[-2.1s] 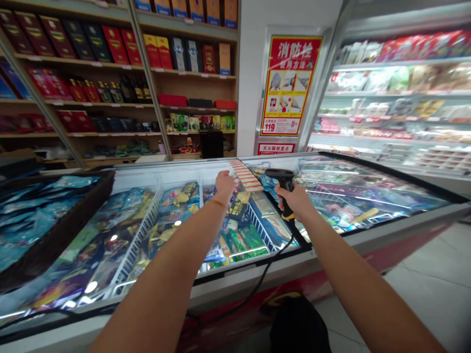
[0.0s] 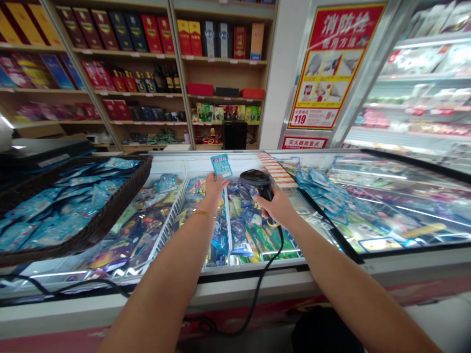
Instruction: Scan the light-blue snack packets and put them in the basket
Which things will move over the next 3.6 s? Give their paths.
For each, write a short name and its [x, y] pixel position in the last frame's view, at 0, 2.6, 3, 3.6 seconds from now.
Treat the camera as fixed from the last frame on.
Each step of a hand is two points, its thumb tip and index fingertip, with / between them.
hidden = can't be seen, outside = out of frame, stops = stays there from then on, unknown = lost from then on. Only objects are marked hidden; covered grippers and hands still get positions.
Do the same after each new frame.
light-blue snack packet: [166, 182] hidden hidden [224, 174]

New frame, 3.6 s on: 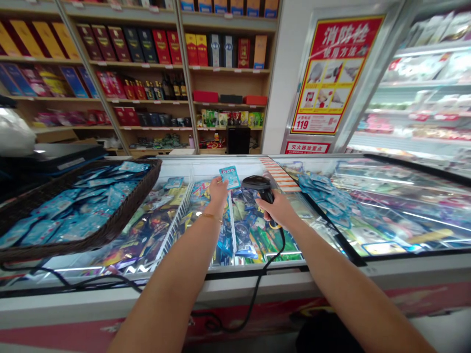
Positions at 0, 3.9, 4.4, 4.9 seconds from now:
black handheld barcode scanner: [262, 190] [264, 190] [286, 177] [309, 174]
light-blue snack packet: [174, 182] hidden [271, 177] hidden
right hand: [256, 201]/[261, 199] [259, 201]/[263, 200] [276, 183]/[282, 184] [295, 177]/[302, 180]

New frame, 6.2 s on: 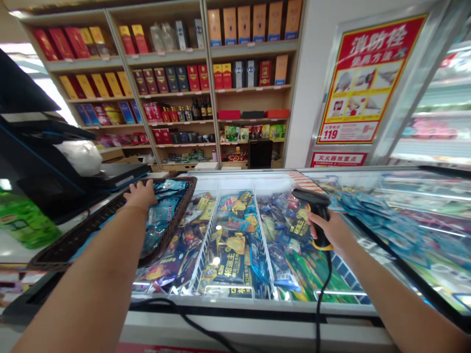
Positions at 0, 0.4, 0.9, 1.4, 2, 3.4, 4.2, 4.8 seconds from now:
black handheld barcode scanner: [316, 207] [313, 206] [312, 208] [310, 207] [315, 208] [311, 207] [303, 209] [305, 210]
handful of light-blue snack packets: [159, 189] [166, 188] [164, 189] [154, 164] [223, 205] [229, 215] stops
light-blue snack packet: hidden hidden hidden hidden hidden [218, 188] [265, 192] [269, 193]
left hand: [156, 198]/[152, 182] [157, 192]/[158, 181] [150, 188]/[155, 186] [140, 168]/[145, 157] [218, 211]/[223, 204] [217, 185]/[214, 186] [259, 194]/[258, 193] [261, 195]/[260, 195]
right hand: [303, 214]/[313, 217] [300, 214]/[309, 221] [299, 214]/[308, 220] [299, 216]/[307, 218] [303, 214]/[310, 215] [302, 214]/[306, 213] [299, 223]/[303, 222] [298, 223]/[303, 221]

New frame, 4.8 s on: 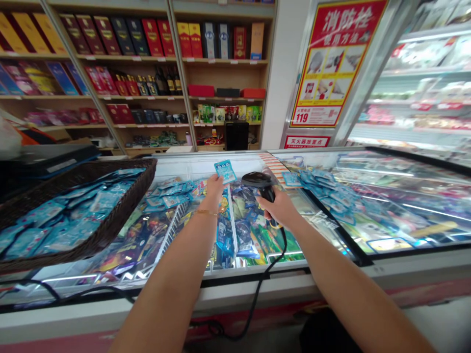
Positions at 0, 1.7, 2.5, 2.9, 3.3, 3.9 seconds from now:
light-blue snack packet: [225, 172] [292, 180] stops
light-blue snack packet: hidden hidden [175, 182] [196, 163] [225, 170] [223, 173]
left hand: [226, 176]/[225, 176] [177, 182]/[175, 178] [183, 182]/[168, 179] [195, 166]/[192, 164] [226, 174]/[223, 170] [222, 176]/[219, 172]
right hand: [255, 199]/[260, 197] [249, 184]/[257, 185] [250, 193]/[258, 193] [249, 194]/[257, 194] [250, 197]/[257, 196] [247, 200]/[255, 198]

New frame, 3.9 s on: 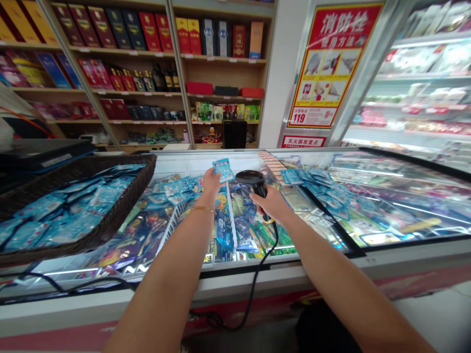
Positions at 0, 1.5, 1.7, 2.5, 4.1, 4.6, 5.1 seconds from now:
black handheld barcode scanner: [255, 184] [363, 182] [338, 178] [253, 185] [258, 183] stops
light-blue snack packet: [223, 170] hidden [292, 178] hidden hidden hidden hidden
light-blue snack packet: hidden hidden hidden hidden [219, 166] [232, 168] [233, 169]
right hand: [248, 196]/[256, 194] [344, 180]/[354, 185] [323, 179]/[331, 183] [244, 188]/[250, 188] [248, 190]/[256, 190] stops

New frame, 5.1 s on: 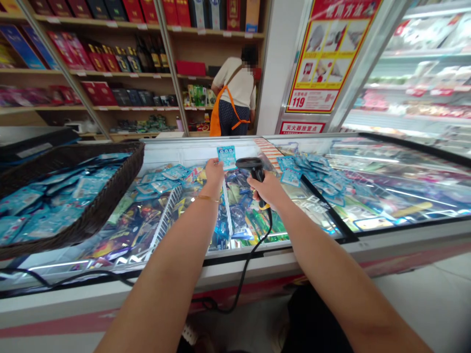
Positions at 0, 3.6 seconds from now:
light-blue snack packet: [175, 173] [225, 159]

